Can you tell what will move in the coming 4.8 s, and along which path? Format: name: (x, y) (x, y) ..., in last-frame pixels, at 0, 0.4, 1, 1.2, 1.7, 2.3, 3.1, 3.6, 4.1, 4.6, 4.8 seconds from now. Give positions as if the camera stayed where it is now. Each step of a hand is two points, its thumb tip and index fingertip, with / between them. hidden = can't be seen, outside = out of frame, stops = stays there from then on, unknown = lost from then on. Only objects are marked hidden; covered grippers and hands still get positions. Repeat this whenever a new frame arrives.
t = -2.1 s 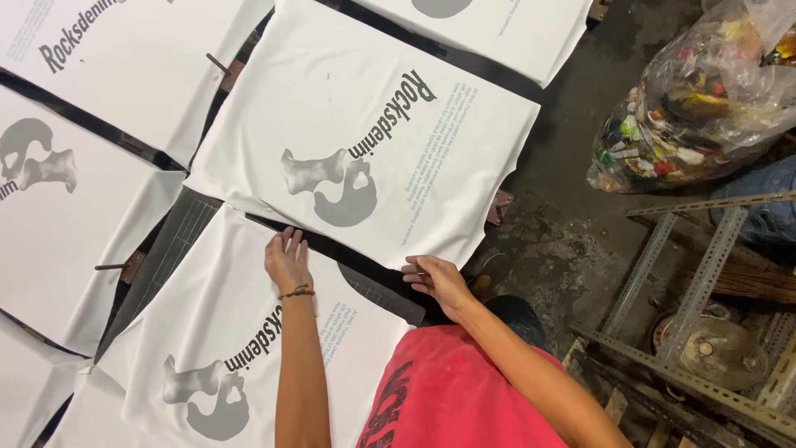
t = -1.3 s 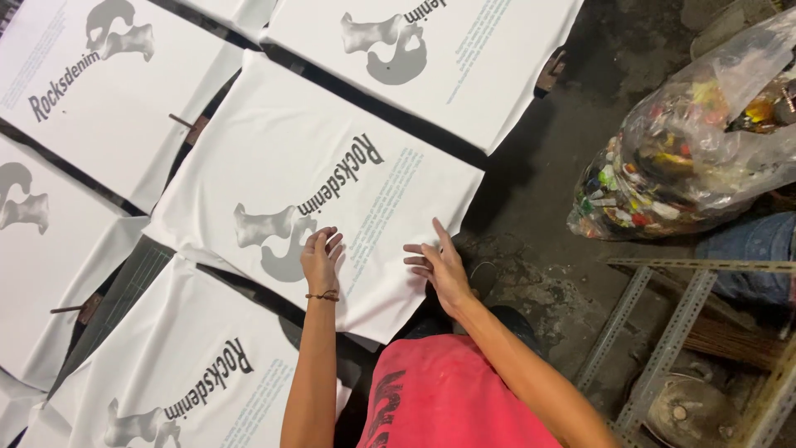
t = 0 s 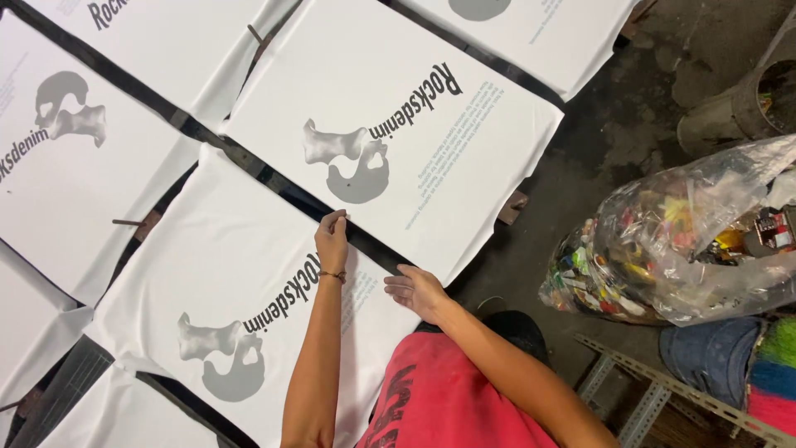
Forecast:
white Rocksdenim printed shirt panel: (392, 137) (392, 137) (392, 137) (392, 137) (386, 127) (387, 125) (389, 127) (407, 55) (406, 19) (391, 113) (391, 113)
left hand: (341, 215)/(343, 208) (308, 197)/(300, 191) (281, 173)/(274, 174) (282, 172)/(273, 174) (293, 168)/(291, 175) (287, 157)/(288, 164) (277, 150)/(281, 165) outside outside (261, 154)/(251, 164) (307, 186)/(293, 187)
right hand: (400, 265)/(395, 266) (395, 239)/(388, 253) (397, 245)/(389, 248) (396, 242)/(390, 245) (402, 236)/(394, 244) (402, 236)/(394, 244) (405, 228)/(394, 237) (489, 115)/(480, 165) (497, 97)/(538, 67) (392, 257)/(386, 257) (412, 225)/(400, 226)

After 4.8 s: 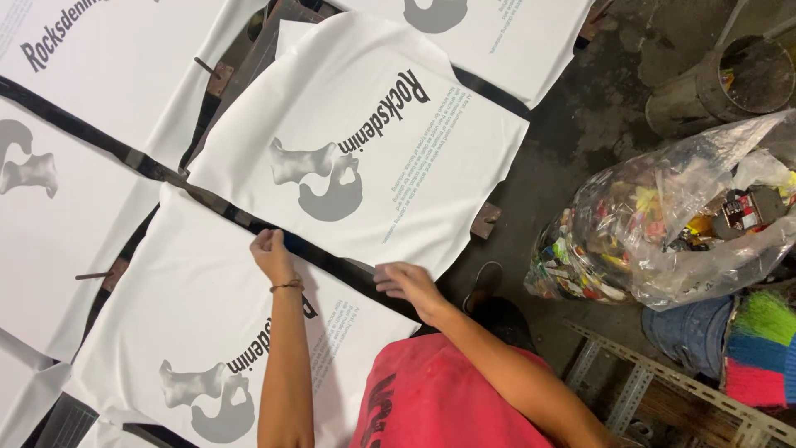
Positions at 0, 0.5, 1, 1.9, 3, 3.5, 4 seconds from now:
white Rocksdenim printed shirt panel: (485, 32) (485, 32) (485, 32) (485, 32) outside outside outside
left hand: (280, 230)/(266, 231) (379, 177)/(371, 172) (470, 111)/(464, 111) (447, 53)/(440, 76) (373, 4)/(370, 22) outside outside
right hand: (389, 268)/(377, 267) (482, 194)/(467, 193) (576, 107)/(558, 108) (490, 86)/(474, 98) (508, 54)/(496, 62) outside outside

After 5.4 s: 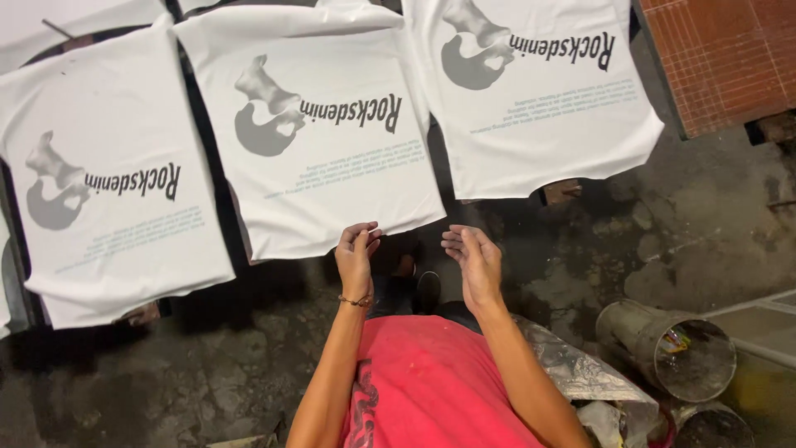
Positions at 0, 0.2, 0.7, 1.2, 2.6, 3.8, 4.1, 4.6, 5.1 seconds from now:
left hand: (366, 232)/(370, 227) (338, 257)/(343, 251) (214, 314)/(217, 308) (37, 408)/(37, 403) outside outside outside outside outside
right hand: (464, 231)/(451, 227) (453, 244)/(442, 241) (305, 266)/(297, 266) (87, 326)/(87, 329) outside outside outside outside outside

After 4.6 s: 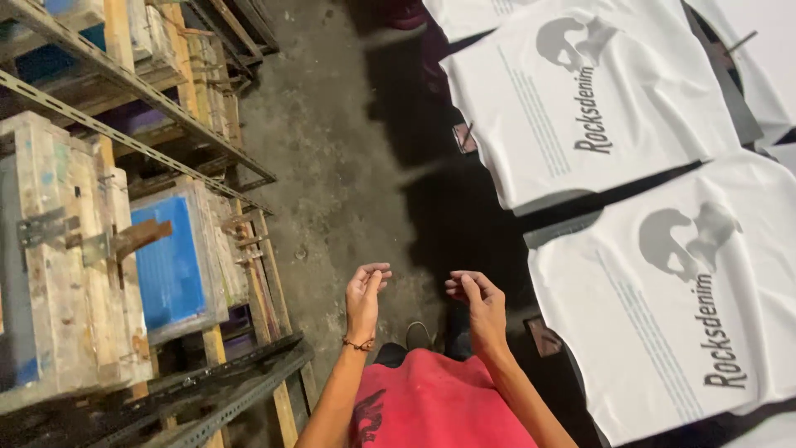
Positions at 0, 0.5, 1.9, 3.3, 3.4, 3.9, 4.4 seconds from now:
left hand: (378, 272)/(386, 268) (340, 129)/(347, 127) outside outside outside outside outside
right hand: (463, 276)/(451, 274) (430, 75)/(420, 77) outside outside outside outside outside

